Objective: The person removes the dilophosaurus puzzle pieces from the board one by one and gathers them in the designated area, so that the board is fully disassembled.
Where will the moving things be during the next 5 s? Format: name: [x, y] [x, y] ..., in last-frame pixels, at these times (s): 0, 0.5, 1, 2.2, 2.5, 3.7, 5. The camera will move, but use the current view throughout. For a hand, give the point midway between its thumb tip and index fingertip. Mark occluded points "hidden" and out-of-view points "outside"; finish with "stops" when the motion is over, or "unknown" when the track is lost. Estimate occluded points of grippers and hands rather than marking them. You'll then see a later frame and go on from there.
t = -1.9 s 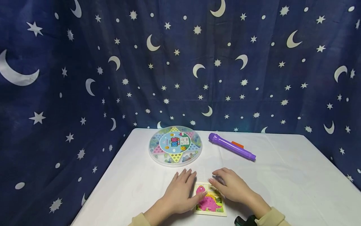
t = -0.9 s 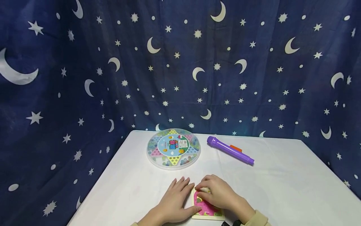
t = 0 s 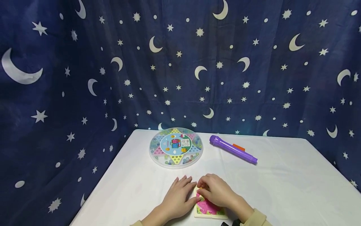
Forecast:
puzzle piece with pink dinosaur head: [199, 190] [199, 190] [199, 190] [204, 186] [211, 181] [226, 175] [227, 175]
right hand: [199, 192] [199, 191] [199, 190] [204, 183] [210, 179] [228, 172] [229, 173]

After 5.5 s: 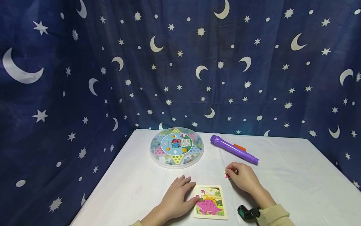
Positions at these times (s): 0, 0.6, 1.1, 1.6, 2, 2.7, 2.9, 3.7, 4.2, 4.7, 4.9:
right hand: [228, 172] [220, 176] [215, 182] [208, 190] [203, 195] [203, 196] [204, 196] [204, 195] [204, 194] stops

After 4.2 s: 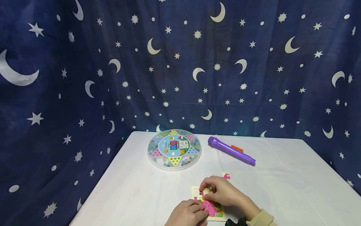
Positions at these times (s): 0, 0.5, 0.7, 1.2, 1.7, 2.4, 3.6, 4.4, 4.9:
cream puzzle piece with pink tip: [206, 191] [206, 191] [206, 190] [219, 178] [239, 178] [242, 176] hidden [245, 177] [245, 177]
right hand: [203, 195] [204, 195] [205, 194] [220, 180] [239, 177] [243, 175] [232, 174] [214, 186] [211, 189]

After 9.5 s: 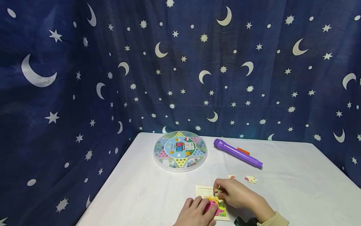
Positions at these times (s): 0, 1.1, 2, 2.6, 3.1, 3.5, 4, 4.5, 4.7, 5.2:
puzzle piece with green foliage: [218, 192] [219, 191] [220, 195] [239, 177] [267, 182] [269, 183] [269, 180] stops
left hand: [218, 215] [217, 216] [217, 215] [218, 214] [220, 213] [220, 213] [216, 210] [204, 199] stops
right hand: [219, 197] [220, 197] [219, 199] [239, 182] [266, 180] [269, 181] [270, 178] [260, 172] [240, 176] [205, 199]

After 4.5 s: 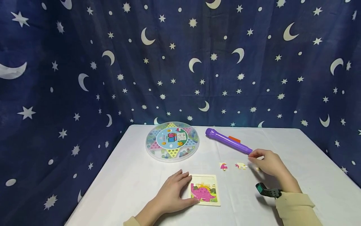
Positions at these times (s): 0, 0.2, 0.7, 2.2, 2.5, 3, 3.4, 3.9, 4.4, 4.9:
puzzle piece with pink dinosaur neck: [195, 189] [195, 189] [195, 189] [196, 187] [196, 187] [196, 187] [196, 187] [208, 178] [228, 172] [229, 179]
right hand: [250, 160] [231, 165] [197, 189] [196, 188] [196, 188] [196, 189] [197, 189] [209, 180] [229, 174] [229, 179]

